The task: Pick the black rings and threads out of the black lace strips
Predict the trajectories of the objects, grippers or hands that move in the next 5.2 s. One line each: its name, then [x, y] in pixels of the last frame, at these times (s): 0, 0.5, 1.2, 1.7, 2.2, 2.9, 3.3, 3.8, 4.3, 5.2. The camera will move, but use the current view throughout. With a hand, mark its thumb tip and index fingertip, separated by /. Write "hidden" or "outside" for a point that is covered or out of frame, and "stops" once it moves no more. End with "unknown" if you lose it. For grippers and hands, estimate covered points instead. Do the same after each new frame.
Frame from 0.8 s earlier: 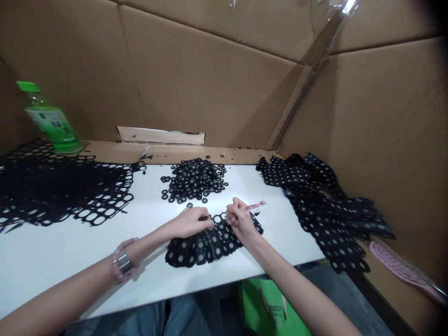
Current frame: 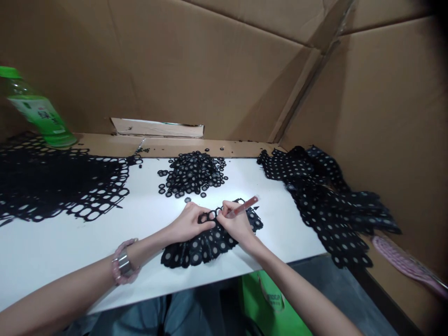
black lace strip: [209, 240] [208, 239] [208, 240] [208, 238] [205, 234] stops
pink tweezers: [242, 207] [255, 203] [250, 204] [256, 202] [259, 201] [252, 203] [253, 201] [254, 199] [248, 202] [259, 200]
left hand: [216, 223]/[208, 225] [212, 218]/[207, 223] [219, 220]/[205, 222] [217, 218]/[211, 220] [225, 213]/[212, 213] [222, 212]/[208, 213] [221, 213]/[211, 215] [223, 211]/[210, 214] [224, 212]/[213, 213] [226, 212]/[216, 213]
right hand: [222, 214]/[230, 219] [230, 203]/[240, 208] [228, 208]/[235, 212] [231, 201]/[243, 207] [234, 201]/[243, 206] [231, 206]/[237, 211] [231, 206]/[239, 209] [233, 204]/[240, 206] [231, 206]/[236, 210] [238, 197]/[245, 206]

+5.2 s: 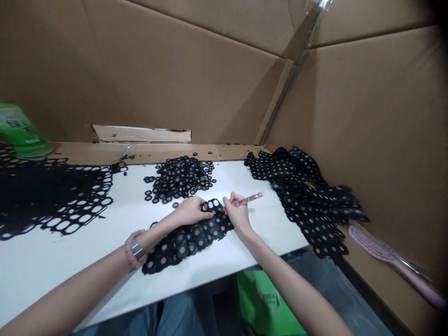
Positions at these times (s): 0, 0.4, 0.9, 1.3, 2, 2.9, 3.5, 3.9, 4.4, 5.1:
black lace strip: [190, 237] [189, 237] [189, 238] [190, 237] [244, 230] [220, 241] [224, 241] [230, 239] stops
pink tweezers: [244, 201] [240, 201] [237, 201] [238, 202] [327, 206] [230, 214] [232, 219] [224, 220] [218, 223] [229, 235]
left hand: [214, 214]/[204, 216] [212, 214]/[204, 217] [214, 213]/[206, 217] [215, 211]/[209, 215] [222, 218]/[223, 217] [189, 239]/[183, 231] [191, 236]/[189, 231] [186, 232]/[181, 224] [187, 234]/[175, 224] [187, 223]/[181, 221]
right hand: [224, 199]/[231, 207] [223, 205]/[229, 209] [220, 205]/[227, 210] [219, 204]/[227, 210] [295, 184]/[307, 203] [209, 203]/[217, 217] [210, 210]/[218, 222] [199, 221]/[208, 229] [193, 225]/[202, 233] [210, 212]/[203, 228]

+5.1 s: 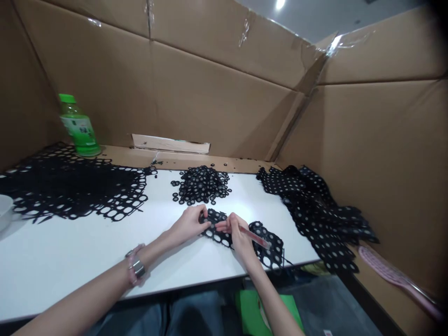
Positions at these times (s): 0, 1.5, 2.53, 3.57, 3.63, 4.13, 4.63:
black lace strip: [249, 237] [239, 243] [175, 239] [218, 238] [230, 241] [223, 234] hidden
pink tweezers: [250, 234] [238, 204] [239, 220] [266, 241] [264, 245] [264, 231] hidden
left hand: [212, 222]/[207, 220] [195, 229]/[199, 208] [199, 220]/[183, 224] [218, 186]/[204, 194] [230, 209]/[212, 217] [209, 217]/[206, 234] [202, 182]/[199, 182]
right hand: [235, 212]/[227, 227] [221, 200]/[215, 195] [199, 211]/[219, 215] [237, 226]/[238, 218] [236, 227]/[237, 221] [241, 223]/[253, 225] unknown

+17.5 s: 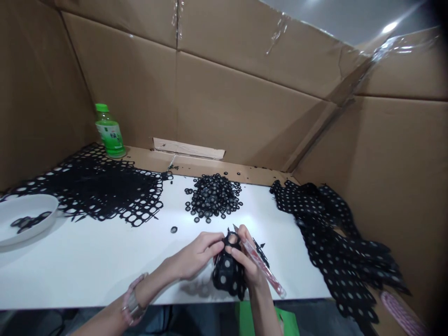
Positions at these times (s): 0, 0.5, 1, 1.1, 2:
black lace strip: [232, 267] [251, 266] [256, 264] [254, 264] [244, 260]
pink tweezers: [260, 263] [289, 271] [300, 272] [298, 271] [247, 231]
small black ring: [225, 241] [200, 212] [214, 191] [215, 191] hidden
left hand: [223, 243]/[221, 253] [205, 208]/[198, 224] [215, 187]/[212, 197] [215, 188]/[212, 195] [216, 259]/[207, 270]
right hand: [233, 249]/[241, 245] [255, 245]/[264, 244] [265, 245]/[274, 244] [263, 244]/[272, 244] [241, 244]/[251, 233]

